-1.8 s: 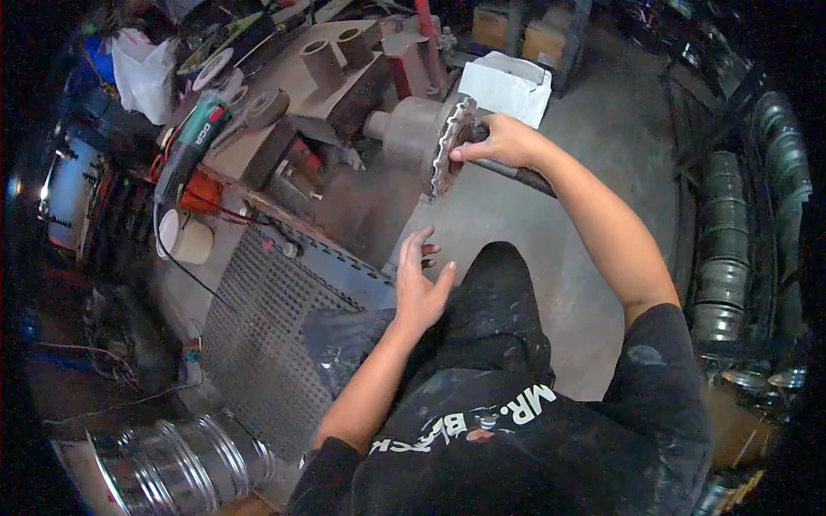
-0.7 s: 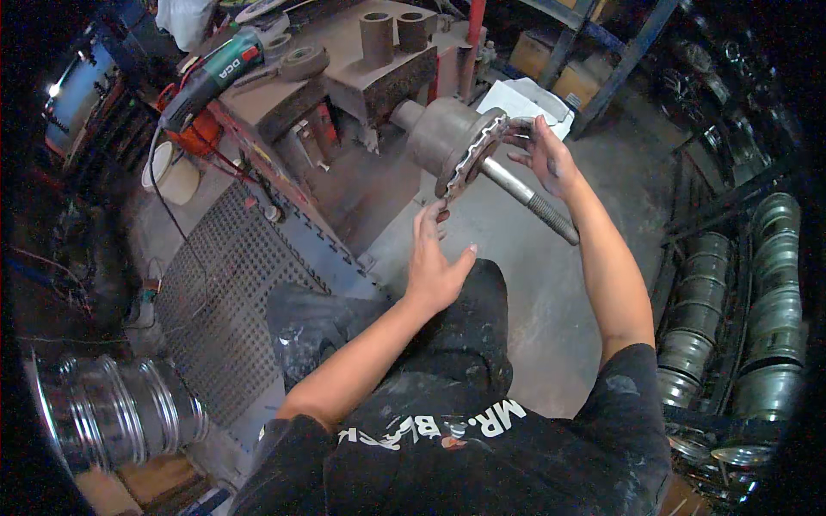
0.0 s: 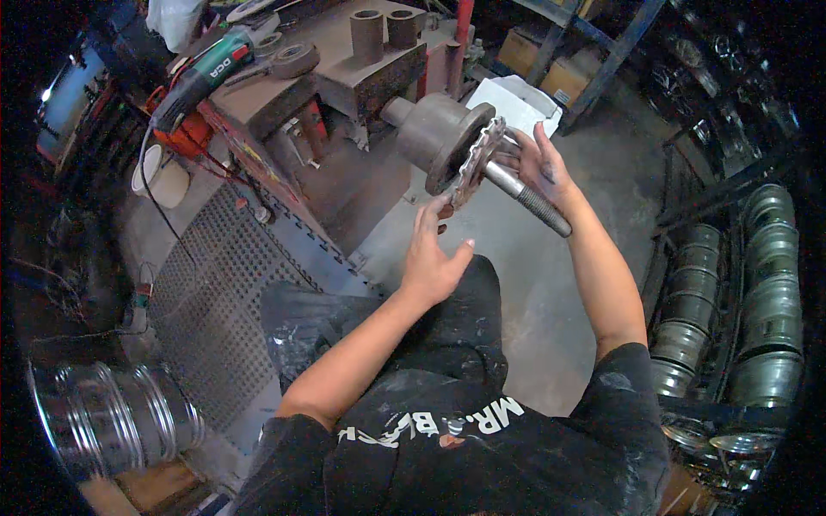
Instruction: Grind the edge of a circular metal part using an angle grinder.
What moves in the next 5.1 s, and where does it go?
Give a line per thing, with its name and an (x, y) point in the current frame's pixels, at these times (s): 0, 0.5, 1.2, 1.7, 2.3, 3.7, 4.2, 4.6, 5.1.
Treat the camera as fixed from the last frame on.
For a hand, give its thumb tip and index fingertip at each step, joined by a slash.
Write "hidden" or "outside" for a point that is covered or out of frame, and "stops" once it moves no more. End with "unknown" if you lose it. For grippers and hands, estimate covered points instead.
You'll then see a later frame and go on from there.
scalloped silver metal ring: (476, 164) (518, 181) (491, 176) stops
steel centering cone: hidden (504, 181) (508, 178) (508, 178) (517, 182) (302, 51) stops
left hand: (469, 243)/(448, 196) (486, 270)/(459, 218) (334, 297)/(326, 281) (331, 301)/(323, 285) (340, 302)/(329, 287) (334, 295)/(328, 283) (338, 307)/(325, 297) (292, 309)/(281, 285) (329, 289)/(322, 261)
right hand: (538, 123)/(492, 132) (593, 189)/(541, 177) (527, 242)/(527, 231) (471, 241)/(477, 225) (519, 189)/(527, 180) (278, 214)/(276, 160) (364, 288)/(372, 272) (358, 281)/(362, 266) (397, 226)/(384, 229)

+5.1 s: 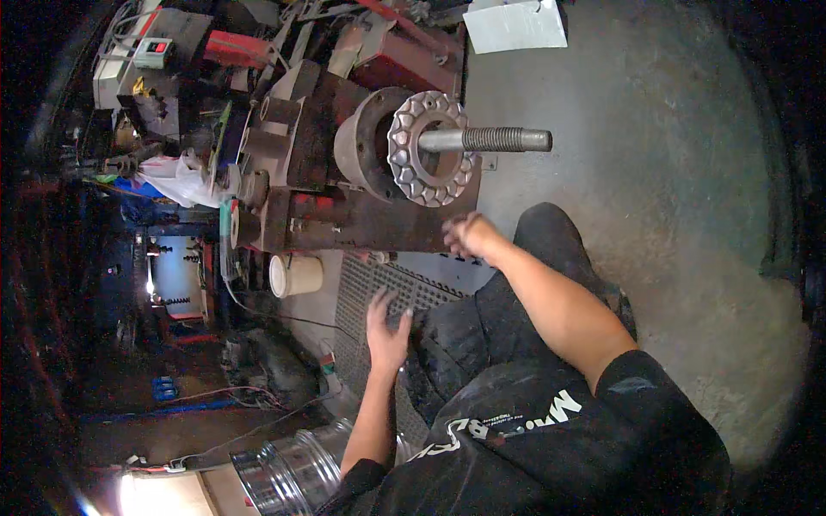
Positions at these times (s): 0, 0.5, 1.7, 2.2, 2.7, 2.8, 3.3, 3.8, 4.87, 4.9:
scalloped silver metal ring: (432, 148) (435, 150) (513, 279) (512, 277) (504, 300) (506, 295) (509, 314) (527, 310) (240, 128) (241, 127)
left hand: (408, 314)/(393, 295) (417, 168)/(371, 143) (493, 312)/(486, 279) (487, 306)/(484, 280) (401, 313)/(448, 268) (405, 311)/(449, 269) (481, 277)/(504, 268) (498, 277)/(519, 271) (223, 205)/(240, 198) (222, 221)/(239, 210)
right hand: (449, 225)/(443, 232) (490, 128)/(458, 136) (628, 184)/(564, 220) (608, 179)/(555, 221) (583, 172)/(510, 216) (579, 172)/(508, 222) (528, 249)/(495, 255) (515, 290)/(516, 243) (253, 63)/(308, 51) (261, 64)/(327, 45)

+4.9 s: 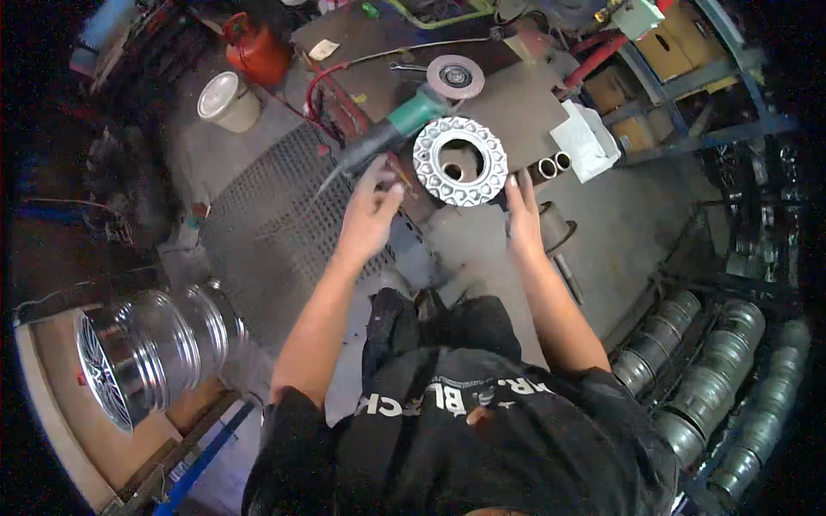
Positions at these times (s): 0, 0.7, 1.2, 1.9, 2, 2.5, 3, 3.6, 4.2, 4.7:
scalloped silver metal ring: (460, 161) (460, 161) (460, 161) (460, 161) (460, 161) (460, 161) (462, 162) (467, 125) (378, 257) (264, 379)
left hand: (396, 189)/(385, 168) (348, 348)/(341, 345) (386, 352)/(382, 351) (399, 369)/(393, 369) (406, 367)/(403, 367) (414, 358)/(406, 353) (409, 358)/(401, 357) (421, 360)/(412, 357) (373, 281)/(347, 264) (254, 413)/(252, 394)
right hand: (512, 179)/(517, 172) (461, 292)/(463, 266) (484, 266)/(481, 251) (503, 252)/(497, 241) (503, 251)/(499, 235) (505, 238)/(497, 218) (494, 214)/(478, 169) (493, 119)/(482, 122) (387, 206)/(364, 248) (214, 328)/(228, 361)

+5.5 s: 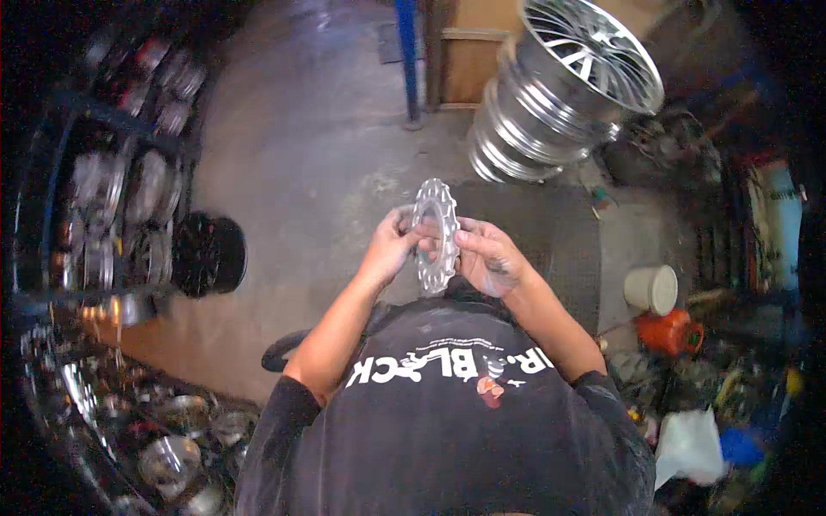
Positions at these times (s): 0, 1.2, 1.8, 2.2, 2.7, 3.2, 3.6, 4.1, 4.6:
scalloped silver metal ring: (435, 236) (324, 67) outside outside outside outside outside outside outside
left hand: (424, 231)/(418, 209) (285, 147)/(289, 151) (252, 99)/(254, 101) (252, 116)/(252, 122) (280, 32)/(277, 36) outside outside outside outside
right hand: (458, 234)/(432, 222) (330, 51)/(322, 72) outside outside outside outside outside outside outside

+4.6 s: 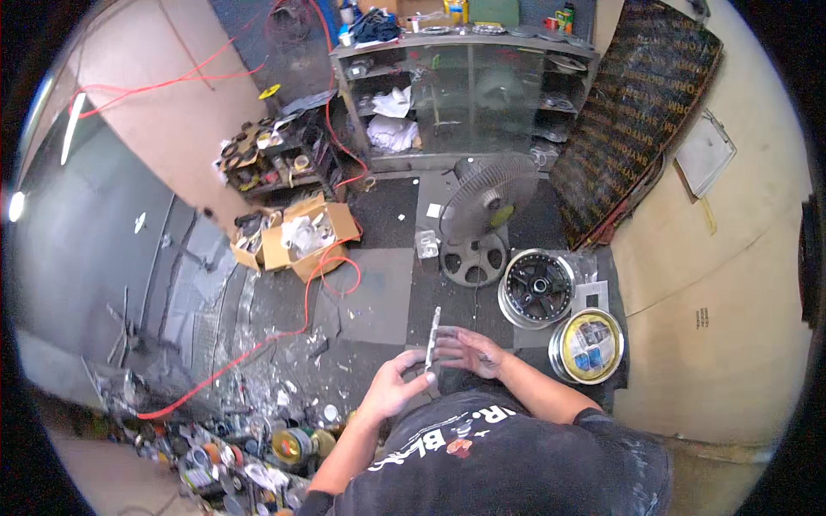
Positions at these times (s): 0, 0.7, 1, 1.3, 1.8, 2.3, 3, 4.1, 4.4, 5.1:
scalloped silver metal ring: (432, 341) (341, 198) (355, 149) (362, 119) (428, 70) (496, 22) (497, 34) (498, 36) stops
left hand: (435, 379)/(432, 358) (325, 210)/(323, 207) (345, 151)/(348, 144) (356, 129)/(361, 113) (355, 126)/(357, 124) (373, 107)/(373, 109) (367, 130)/(370, 129) (357, 178)/(356, 180) (358, 181)/(357, 185) (358, 169)/(358, 172)
right hand: (459, 335)/(439, 332) (351, 185)/(353, 187) (369, 137)/(365, 149) (376, 110)/(369, 123) (445, 63)/(436, 62) (488, 30)/(497, 21) (485, 74)/(491, 74) (492, 41)/(501, 31) stops

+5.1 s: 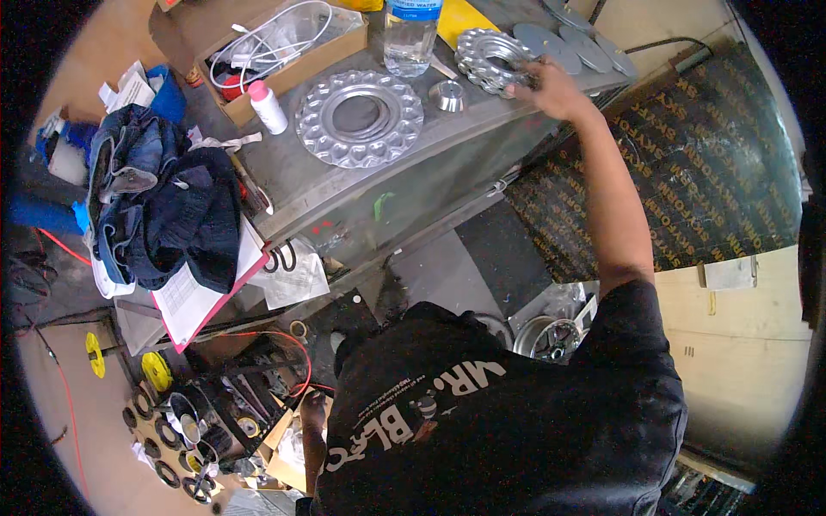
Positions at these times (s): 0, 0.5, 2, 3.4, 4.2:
scalloped silver metal ring: (496, 57) (496, 57) (499, 60) (496, 58) (579, 60)
scalloped silver metal ring: (493, 66) (493, 66) (493, 66) (492, 65) (574, 62)
left hand: (323, 393)/(321, 388) (327, 392)/(324, 390) (327, 386)/(328, 383) (335, 354)/(335, 348) (346, 314)/(338, 304)
right hand: (508, 91)/(520, 64) (506, 85)/(512, 63) (422, 323)/(408, 313) (481, 69)/(508, 65) (587, 84)/(584, 77)

